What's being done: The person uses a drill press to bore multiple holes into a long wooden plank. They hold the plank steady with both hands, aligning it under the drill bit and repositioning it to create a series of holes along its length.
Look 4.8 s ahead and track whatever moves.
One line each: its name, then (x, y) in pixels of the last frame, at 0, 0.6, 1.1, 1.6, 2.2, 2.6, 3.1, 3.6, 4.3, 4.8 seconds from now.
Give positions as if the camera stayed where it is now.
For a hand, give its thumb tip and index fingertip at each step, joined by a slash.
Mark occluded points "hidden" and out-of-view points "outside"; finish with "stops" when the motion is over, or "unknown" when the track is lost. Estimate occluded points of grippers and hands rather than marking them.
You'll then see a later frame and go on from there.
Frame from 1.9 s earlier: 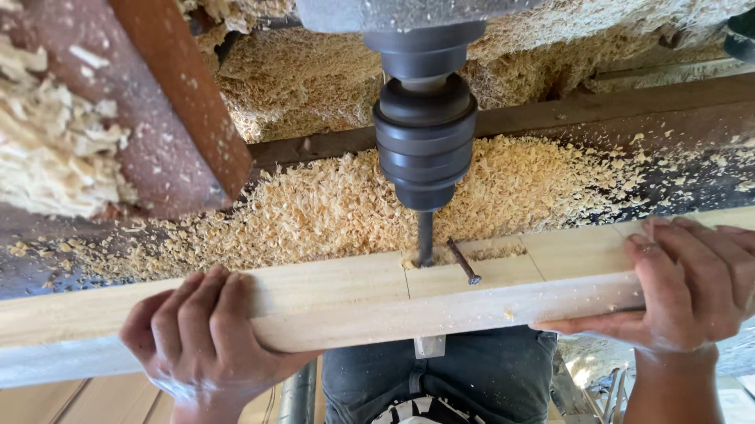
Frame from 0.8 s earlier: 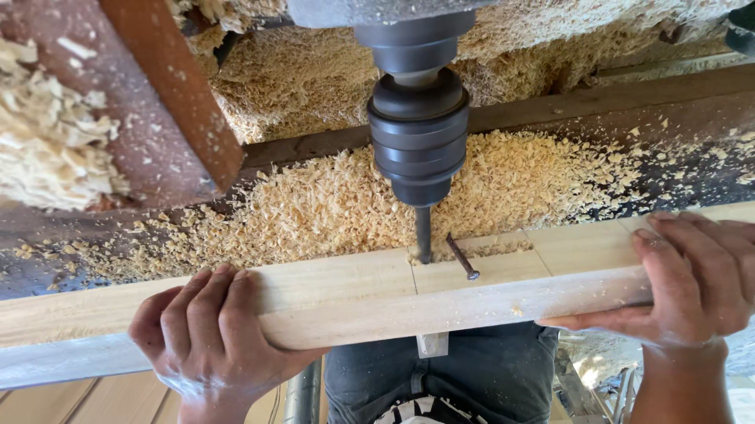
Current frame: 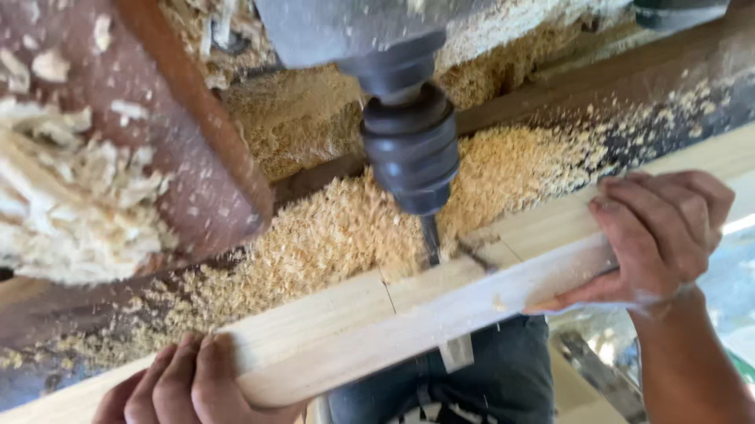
long pale wooden plank: (521, 261) (469, 264) (535, 235) (461, 261) (554, 228) (560, 214) (469, 261) (462, 308) (356, 333) (356, 315)
left hand: (256, 329)/(215, 336) (269, 342)/(159, 335) (352, 326)/(239, 307) (271, 352)/(160, 335) (372, 327)/(259, 293) (360, 322)/(248, 288) (282, 350)/(177, 330) (302, 383)/(221, 361) (298, 368)/(214, 356) (313, 351)/(221, 339)
right hand: (544, 313)/(599, 215) (496, 304)/(558, 215) (545, 278)/(608, 195) (487, 299)/(549, 210) (566, 272)/(632, 186) (567, 264)/(636, 169) (489, 298)/(550, 203) (545, 306)/(585, 241) (585, 267)/(653, 211) (534, 297)/(589, 220)

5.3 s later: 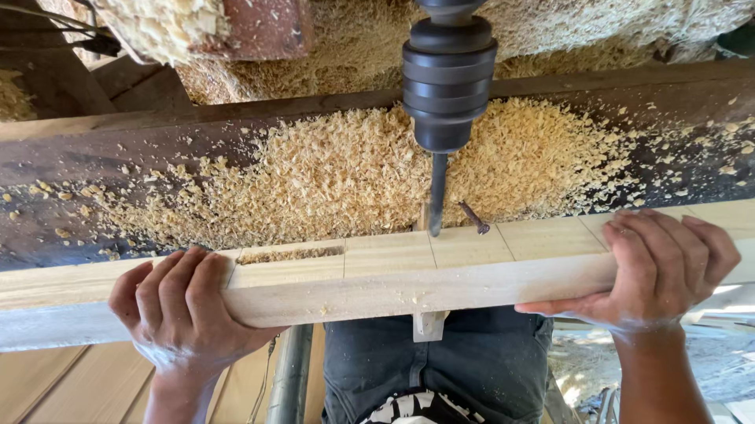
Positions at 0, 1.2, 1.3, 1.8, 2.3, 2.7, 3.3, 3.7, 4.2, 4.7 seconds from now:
long pale wooden plank: (356, 278) (359, 271) (358, 271) (358, 271) (359, 273) (357, 263) (351, 255) (342, 297) (308, 284) (303, 277)
left hand: (302, 300)/(219, 265) (297, 297)/(206, 256) (297, 297)/(205, 257) (294, 296)/(202, 257) (293, 299)/(203, 258) (289, 288)/(195, 247) (289, 286)/(188, 248) (277, 317)/(196, 284) (245, 307)/(155, 277) (238, 298)/(146, 268)
right hand: (527, 306)/(610, 242) (532, 299)/(626, 225) (532, 298)/(626, 225) (534, 300)/(626, 229) (537, 302)/(629, 232) (546, 291)/(643, 217) (551, 288)/(642, 210) (521, 317)/(595, 253) (516, 308)/(602, 237) (513, 303)/(608, 230)

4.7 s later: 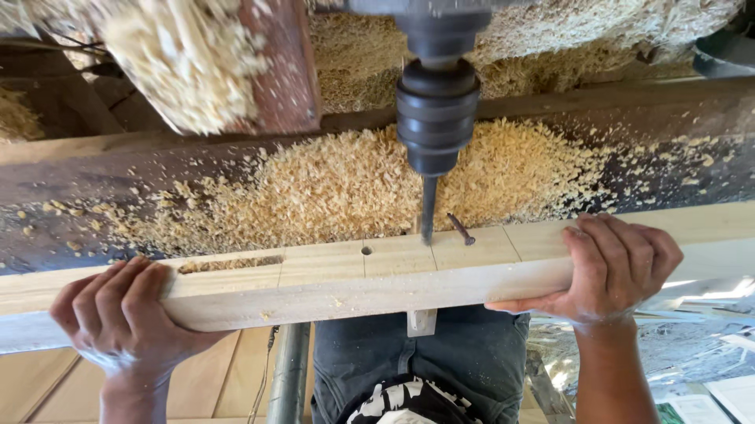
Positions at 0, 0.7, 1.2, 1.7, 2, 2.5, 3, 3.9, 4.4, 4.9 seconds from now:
long pale wooden plank: (302, 284) (296, 282) (292, 270) (300, 283) (313, 297) (347, 286) (347, 283) (347, 284) (346, 277) (341, 269)
left hand: (243, 302)/(159, 277) (237, 305)/(147, 276) (231, 303)/(144, 266) (240, 313)/(153, 274) (261, 312)/(184, 288) (291, 301)/(217, 275) (289, 301)/(212, 275) (284, 303)/(204, 271) (282, 298)/(199, 265) (279, 290)/(194, 253)
right hand: (489, 304)/(570, 239) (496, 301)/(585, 233) (506, 289)/(589, 216) (502, 299)/(580, 237) (494, 314)/(560, 253) (483, 311)/(557, 249) (482, 310)/(563, 250) (489, 308)/(570, 248) (489, 304)/(572, 241) (497, 295)/(577, 227)

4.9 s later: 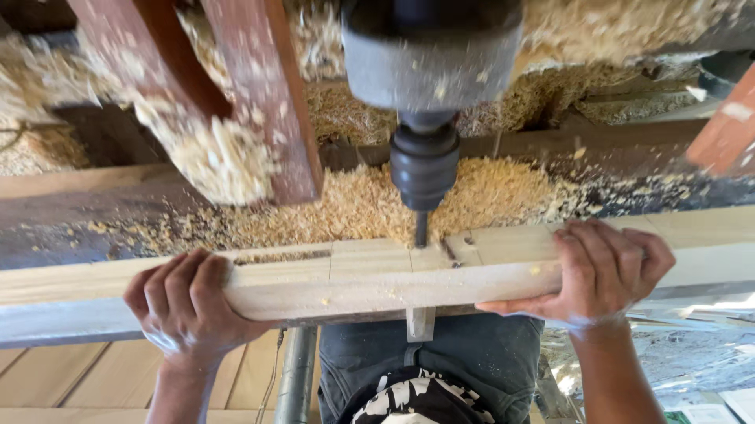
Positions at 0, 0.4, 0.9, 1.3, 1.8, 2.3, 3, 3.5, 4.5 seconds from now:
long pale wooden plank: (344, 278) (347, 293) (343, 289) (345, 289) (342, 292) (339, 286) (338, 284) (343, 289) (336, 292)
left hand: (291, 295)/(219, 264) (293, 300)/(226, 280) (297, 297)/(230, 279) (294, 303)/(225, 278) (291, 307)/(221, 282) (287, 301)/(214, 277) (289, 307)/(218, 280) (296, 300)/(231, 281) (284, 307)/(211, 284)
right hand: (484, 302)/(558, 242) (481, 314)/(550, 259) (465, 313)/(535, 262) (464, 315)/(539, 265) (470, 318)/(543, 265) (468, 309)/(547, 254) (481, 314)/(550, 258) (465, 316)/(531, 265) (468, 318)/(541, 260)

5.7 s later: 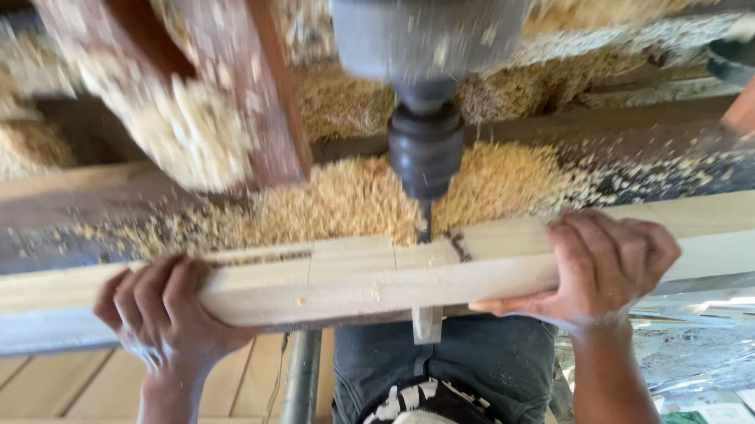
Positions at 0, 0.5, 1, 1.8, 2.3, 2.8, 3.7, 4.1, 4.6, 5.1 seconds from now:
long pale wooden plank: (328, 280) (339, 318) (333, 305) (329, 295) (324, 295) (323, 293) (315, 283) (321, 307) (320, 301) (318, 294)
left hand: (283, 301)/(203, 268) (384, 336)/(312, 307) (377, 325)/(299, 296) (371, 318)/(295, 289) (371, 319)/(292, 288) (370, 319)/(291, 286) (368, 305)/(283, 273) (367, 322)/(291, 296) (364, 321)/(289, 291) (369, 316)/(288, 285)
right hand: (477, 301)/(553, 235) (486, 338)/(532, 282) (531, 290)/(524, 279) (549, 284)/(529, 273) (553, 283)/(532, 269) (554, 278)/(532, 265) (550, 260)/(533, 246) (534, 289)/(520, 273) (532, 289)/(516, 273) (533, 281)/(518, 269)

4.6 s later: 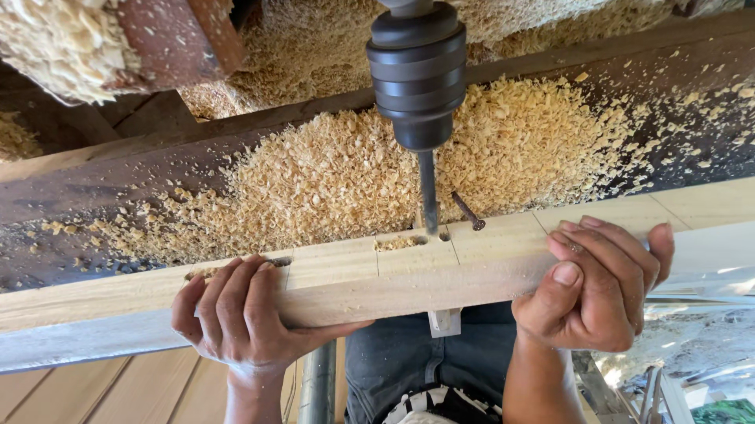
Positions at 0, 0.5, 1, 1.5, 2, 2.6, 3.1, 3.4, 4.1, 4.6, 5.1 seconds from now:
long pale wooden plank: (307, 286) (303, 278) (300, 272) (300, 268) (297, 262) (293, 251) (297, 276) (305, 273) (293, 257) (298, 279) (290, 264)
left hand: (365, 311)/(273, 277) (371, 304)/(270, 269) (369, 303)/(268, 266) (370, 299)/(267, 264) (370, 296)/(265, 259) (365, 289)/(258, 245) (360, 295)/(264, 256) (363, 295)/(272, 259) (362, 282)/(263, 246) (359, 301)/(265, 269) (353, 291)/(257, 257)
right hand: (576, 260)/(552, 244) (578, 248)/(554, 238) (578, 248)/(555, 232) (582, 244)/(558, 226) (587, 240)/(562, 225) (600, 218)/(569, 203) (580, 242)/(559, 221) (579, 245)/(555, 223) (586, 218)/(566, 200) (562, 248)/(548, 226) (568, 235)/(548, 217)

